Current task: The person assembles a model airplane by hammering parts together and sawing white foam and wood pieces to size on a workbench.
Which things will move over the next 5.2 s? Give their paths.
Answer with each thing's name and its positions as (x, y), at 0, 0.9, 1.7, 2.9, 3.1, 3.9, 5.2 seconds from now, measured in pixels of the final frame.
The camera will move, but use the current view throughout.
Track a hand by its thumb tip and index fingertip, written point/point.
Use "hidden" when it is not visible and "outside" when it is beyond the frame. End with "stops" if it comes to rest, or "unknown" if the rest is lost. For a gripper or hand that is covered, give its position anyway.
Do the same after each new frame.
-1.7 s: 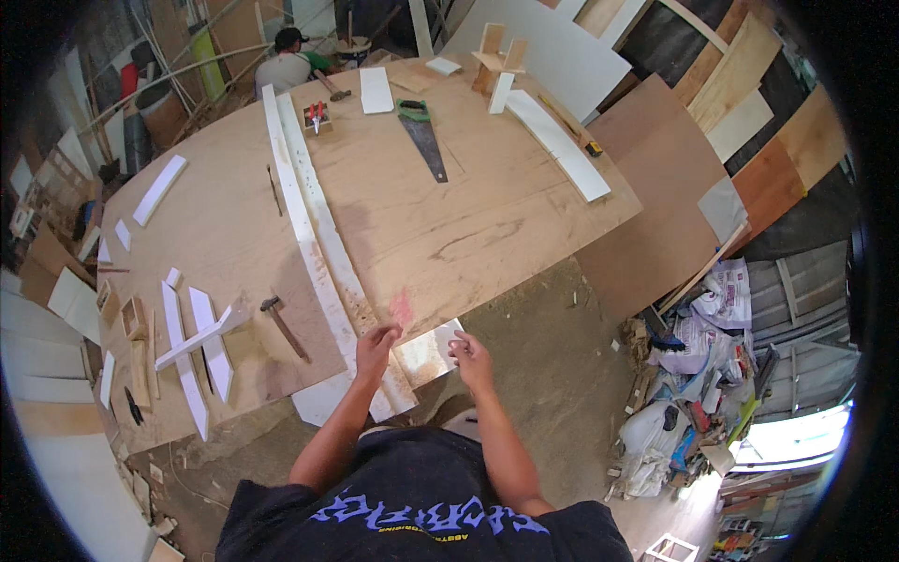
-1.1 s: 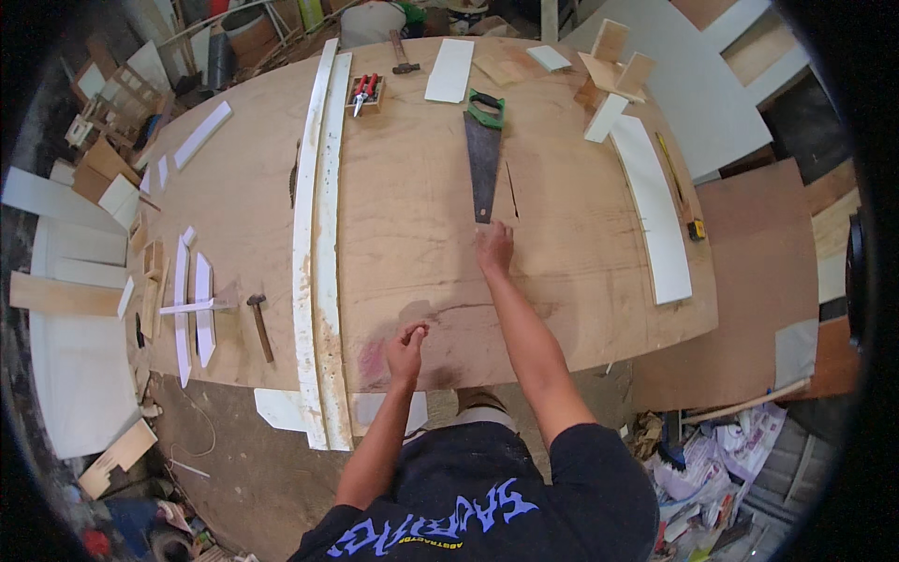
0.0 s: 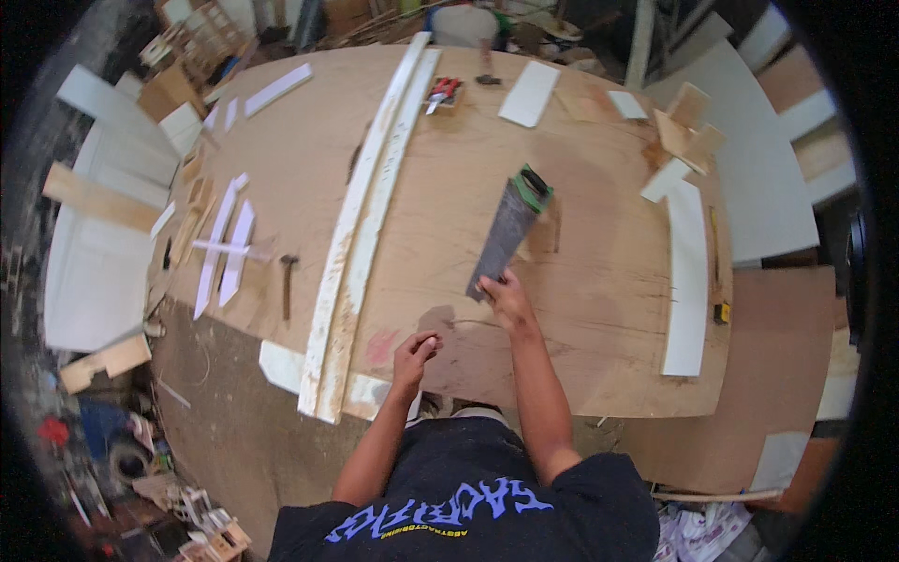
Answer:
hand saw with green handle: (508, 228) (277, 428) (208, 399) (193, 340) (182, 358) (169, 384) (190, 328)
white model airplane: (226, 249) (226, 249) (226, 249) (235, 250) (210, 259) (170, 326) (200, 325)
left hand: (433, 342)/(436, 335) (299, 417)/(301, 417) (192, 368)/(195, 367) (239, 254)/(244, 246) (216, 262)/(222, 252) (171, 323)/(178, 318) (207, 318)/(214, 323)
right hand: (482, 279)/(484, 269) (303, 449)/(304, 430) (280, 457)/(302, 455) (206, 408)/(206, 397) (196, 418)/(198, 406) (193, 434)/(196, 422) (197, 364)/(198, 368)

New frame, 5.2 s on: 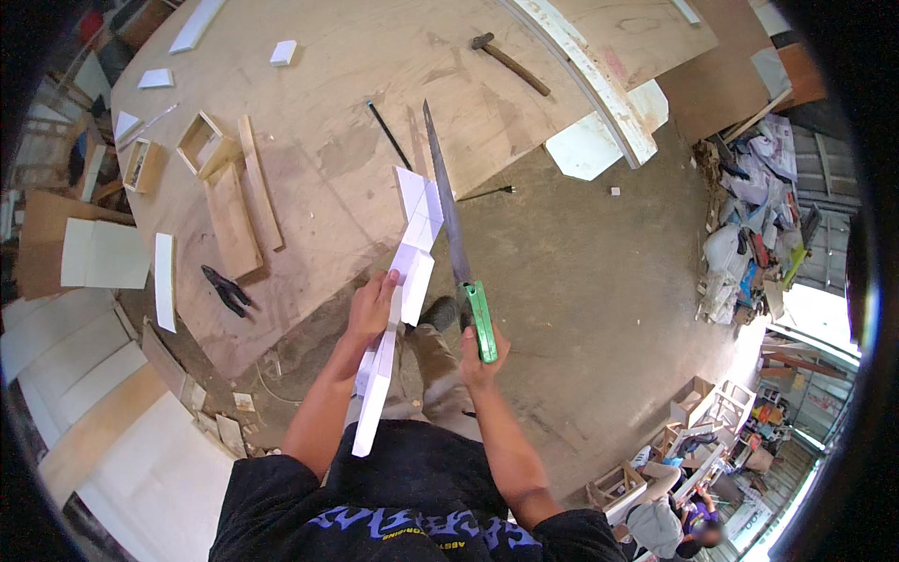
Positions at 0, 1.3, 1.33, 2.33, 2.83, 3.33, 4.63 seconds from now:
hand saw with green handle: (457, 246) (469, 230) stops
white model airplane: (398, 292) (405, 280) (406, 280) (406, 280) (412, 284) (416, 283) (422, 286)
left hand: (391, 274)/(392, 285) (399, 269)/(393, 280) (399, 269)/(394, 279) (399, 269)/(396, 281) (411, 268)/(412, 279) (415, 268)/(414, 277) (420, 269)/(420, 281)
right hand: (470, 331)/(471, 336) (496, 314)/(498, 314) (495, 314)/(497, 314) (497, 318)/(498, 317) (495, 317)/(494, 317) (487, 320)/(487, 323) (479, 326)/(479, 329)

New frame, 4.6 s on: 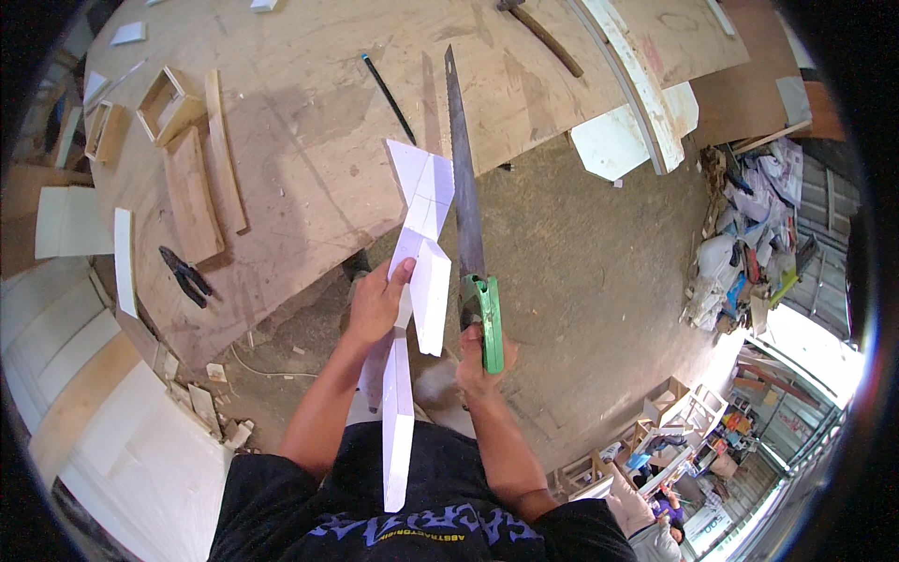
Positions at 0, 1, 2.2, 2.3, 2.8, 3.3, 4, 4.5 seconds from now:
hand saw with green handle: (469, 225) (480, 214) (479, 225) (479, 237) (482, 210) (479, 189) (488, 236) (483, 218)
right hand: (471, 331)/(471, 334) (485, 312)/(487, 325) (477, 337)/(482, 350) (477, 341)/(480, 353) (484, 316)/(486, 331) (481, 301)/(484, 314) (494, 346)/(492, 358) (485, 325)/(486, 332)

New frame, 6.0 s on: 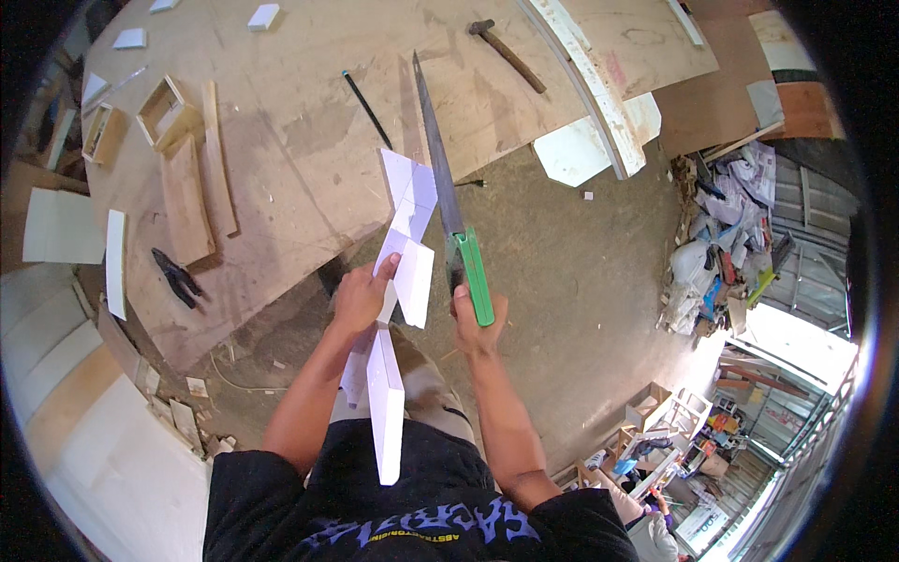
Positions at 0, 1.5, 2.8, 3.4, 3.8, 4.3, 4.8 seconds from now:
hand saw with green handle: (448, 201) (568, 297) (599, 53) outside outside outside outside
white model airplane: (398, 278) (415, 263) (348, 29) (369, 18) (375, 18) (382, 5) (382, 5)
left hand: (392, 257)/(385, 282) (422, 238)/(401, 258) (359, 14)/(330, 36) (362, 8)/(348, 28) (368, 9)/(351, 26) (394, 133)/(398, 144) (281, 295)/(285, 286)
right hand: (455, 298)/(461, 313) (547, 389)/(540, 392) (588, 148)/(587, 155) (534, 24)/(541, 23) (537, 47)/(543, 36) (511, 83)/(516, 45) (318, 271)/(309, 255)

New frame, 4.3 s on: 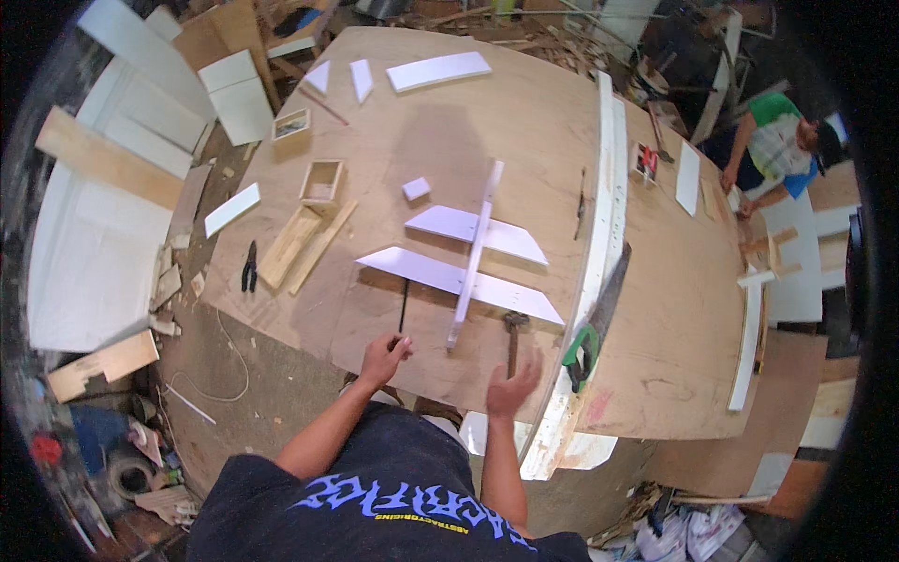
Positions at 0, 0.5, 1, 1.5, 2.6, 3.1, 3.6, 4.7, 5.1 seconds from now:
white rectangular board: (232, 209) (232, 209) (232, 209) (232, 209) (232, 209) (232, 209) (232, 209) (216, 248) (217, 265)
left hand: (406, 337)/(406, 342) (284, 345)/(290, 342) (191, 343)/(193, 339) (151, 289)/(155, 289) (200, 116)/(204, 116) (237, 94)/(242, 97) (233, 117)/(236, 121) (226, 240)/(232, 250) (219, 253)/(228, 261)
right hand: (501, 366)/(528, 347) (309, 355)/(314, 343) (221, 322)/(225, 316) (179, 254)/(183, 253) (224, 114)/(231, 115) (242, 117)/(249, 120) (220, 196)/(221, 217) (195, 277)/(204, 283) (207, 318)/(215, 317)

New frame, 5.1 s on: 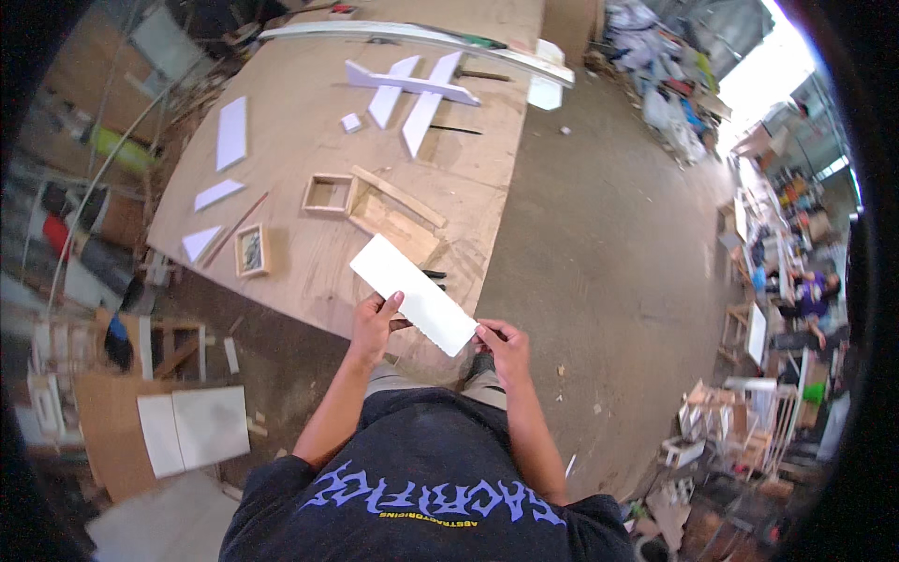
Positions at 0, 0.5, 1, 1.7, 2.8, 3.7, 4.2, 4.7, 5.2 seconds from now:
white rectangular board: (414, 294) (404, 391) (318, 412) (215, 315) (192, 243) stops
small wooden strip: (235, 325) (235, 325) (235, 325) (235, 325) (235, 325) (201, 323) (159, 333) (223, 392) (309, 420)
left hand: (398, 295)/(407, 295) (398, 395)/(405, 391) (320, 415)/(305, 395) (220, 365)/(221, 352) (206, 348)/(215, 349) (192, 339)/(197, 338) (158, 335)/(160, 332) (210, 385)/(220, 378) (296, 412)/(314, 401)
right hand: (480, 329)/(477, 325) (455, 395)/(439, 360) (365, 427)/(349, 401) (231, 332)/(231, 305) (234, 330)/(233, 324) (210, 333)/(214, 328) (159, 346)/(167, 338) (225, 403)/(233, 394) (306, 429)/(319, 414)

